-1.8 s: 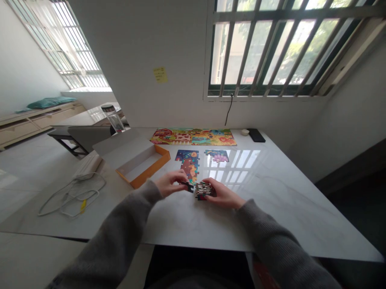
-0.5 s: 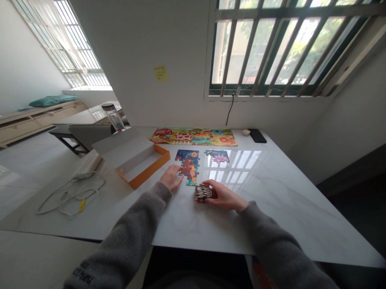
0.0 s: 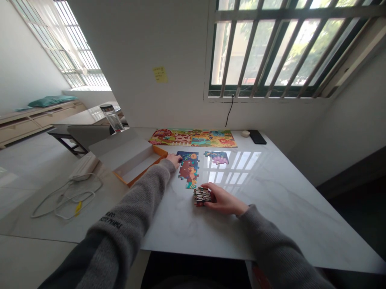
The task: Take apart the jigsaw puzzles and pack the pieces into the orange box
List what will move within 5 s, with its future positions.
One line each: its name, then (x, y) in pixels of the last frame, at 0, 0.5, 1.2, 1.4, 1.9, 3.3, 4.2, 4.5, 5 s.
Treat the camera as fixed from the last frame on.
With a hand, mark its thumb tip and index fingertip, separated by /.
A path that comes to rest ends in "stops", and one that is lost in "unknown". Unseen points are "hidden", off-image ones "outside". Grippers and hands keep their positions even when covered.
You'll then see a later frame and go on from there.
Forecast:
stack of puzzle pieces: (202, 196) (203, 199) (205, 193) (205, 194) (205, 193) (193, 198) (190, 199) stops
blue and red-brown puzzle section: (189, 168) (198, 169) (197, 169) stops
dark blue puzzle piece: (180, 160) (186, 164) (186, 165) (185, 165) (180, 172) hidden hidden hidden hidden
left hand: (178, 164)/(182, 160) (184, 169)/(188, 166) (186, 170)/(188, 167) (185, 170)/(187, 167) (179, 173)/(183, 170) (190, 209)/(191, 186) (189, 210)/(190, 193) stops
right hand: (206, 205)/(200, 190) (208, 209)/(199, 194) (207, 204)/(202, 187) (207, 204)/(202, 188) (207, 203)/(202, 188) (202, 209)/(193, 192) (201, 189)/(196, 183) (201, 190)/(196, 187) (201, 191)/(197, 188)

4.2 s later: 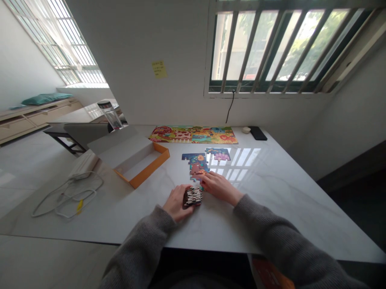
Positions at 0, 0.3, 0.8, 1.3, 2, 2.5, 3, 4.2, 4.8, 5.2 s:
stack of puzzle pieces: (192, 196) (192, 196) (192, 196) (187, 192) (198, 189) (197, 187) (196, 185) (197, 192) stops
green and orange puzzle piece: hidden hidden hidden hidden (206, 173) (204, 181) (203, 190) hidden hidden hidden
red and orange puzzle piece: hidden hidden hidden hidden hidden hidden hidden (211, 179) (208, 190) (203, 194)
left hand: (192, 206)/(193, 189) (191, 207)/(193, 189) (191, 207)/(193, 189) (188, 200)/(186, 185) (198, 199)/(198, 183) (200, 196)/(200, 179) (199, 196)/(199, 180) (192, 202)/(201, 180) (195, 200)/(199, 183) (195, 207)/(199, 181)
right hand: (204, 185)/(198, 179) (203, 187)/(198, 184) (203, 187)/(199, 184) (206, 187)/(202, 187) (209, 175)/(203, 172) (205, 189)/(196, 185) (207, 188)/(204, 185) (211, 184)/(209, 178) (207, 187)/(209, 189) (200, 198)/(202, 198)

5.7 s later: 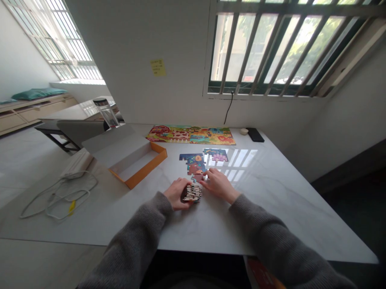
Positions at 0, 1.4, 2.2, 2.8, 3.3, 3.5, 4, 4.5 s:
stack of puzzle pieces: (192, 193) (188, 184) (193, 191) stops
red-brown puzzle piece: (200, 177) (190, 191) hidden hidden hidden hidden hidden hidden
blue puzzle piece with orange spot: (198, 157) (198, 157) (198, 157) (198, 163) (198, 168) (203, 165) (200, 186) (199, 199)
left hand: (189, 203)/(193, 188) (188, 201)/(188, 176) (193, 203)/(194, 184) (192, 201)/(193, 184) (191, 201)/(195, 183) (191, 201)/(196, 182) (194, 200)/(195, 178) (194, 209)/(195, 178)
right hand: (202, 181)/(204, 178) (197, 192)/(189, 192) (206, 167)/(201, 166) (193, 161)/(195, 156) (200, 166)/(199, 163) (205, 168)/(204, 161) (203, 187)/(205, 192) (202, 203)/(204, 204)

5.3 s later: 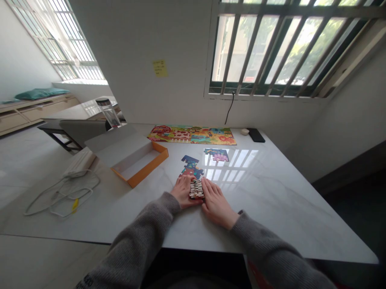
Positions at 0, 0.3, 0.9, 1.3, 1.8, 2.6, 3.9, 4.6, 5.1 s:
blue puzzle piece: hidden hidden (195, 162) (192, 161) (201, 162) (209, 161) (198, 196) hidden hidden
left hand: (200, 201)/(196, 180) (200, 201)/(196, 182) (196, 200)/(192, 182) (196, 200)/(192, 183) (196, 200)/(194, 181) (198, 202)/(197, 179) (190, 205)/(193, 180) stops
right hand: (206, 203)/(201, 181) (207, 204)/(200, 181) (196, 161)/(198, 161) (191, 162)/(194, 159) (201, 162)/(197, 158) (209, 156)/(206, 155) (201, 199)/(204, 197) (201, 200)/(200, 191) (198, 200)/(200, 192)

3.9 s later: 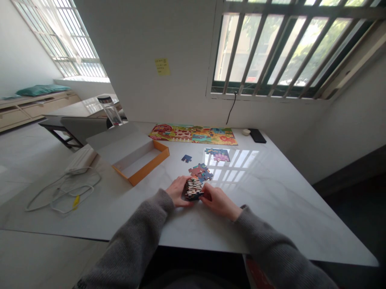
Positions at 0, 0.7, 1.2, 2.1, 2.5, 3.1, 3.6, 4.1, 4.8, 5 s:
dark blue corner puzzle piece: (186, 158) (186, 158) (186, 158) (187, 158) (194, 156) (194, 195) hidden hidden hidden hidden
right hand: (202, 199)/(205, 196) (202, 200)/(201, 190) (199, 200)/(201, 191) (186, 161)/(190, 158) (196, 158)/(197, 157) (199, 198)/(191, 195) (202, 196)/(198, 187) (203, 199)/(206, 200) (204, 178)/(210, 175) (209, 175)/(210, 170)

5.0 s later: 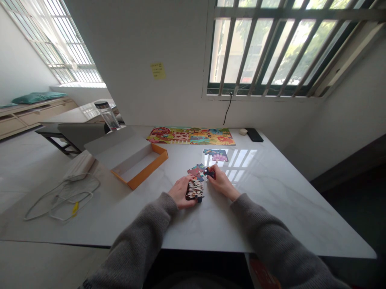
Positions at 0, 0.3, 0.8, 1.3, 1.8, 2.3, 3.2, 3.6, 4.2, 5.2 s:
blue puzzle piece: (210, 172) (208, 174) (201, 188) (201, 198) hidden hidden hidden hidden hidden hidden
teal blue puzzle piece: (200, 166) (200, 166) (200, 166) (200, 166) (200, 166) (201, 166) (209, 169) (213, 171) (193, 199) hidden
left hand: (195, 201)/(197, 180) (195, 201)/(196, 180) (194, 201)/(196, 178) (194, 208)/(196, 180) (194, 202)/(195, 181) (194, 206)/(195, 183) (195, 204)/(196, 180) (194, 205)/(195, 180) (193, 211)/(194, 179) (195, 206)/(196, 182)
right hand: (208, 176)/(209, 171) (211, 172)/(211, 171) (203, 188)/(206, 187) (202, 202)/(206, 200) (206, 195)/(209, 193) (204, 168)/(201, 163) (205, 174)/(208, 166) (209, 175)/(212, 168) (196, 201)/(187, 199) (204, 179)/(203, 180)

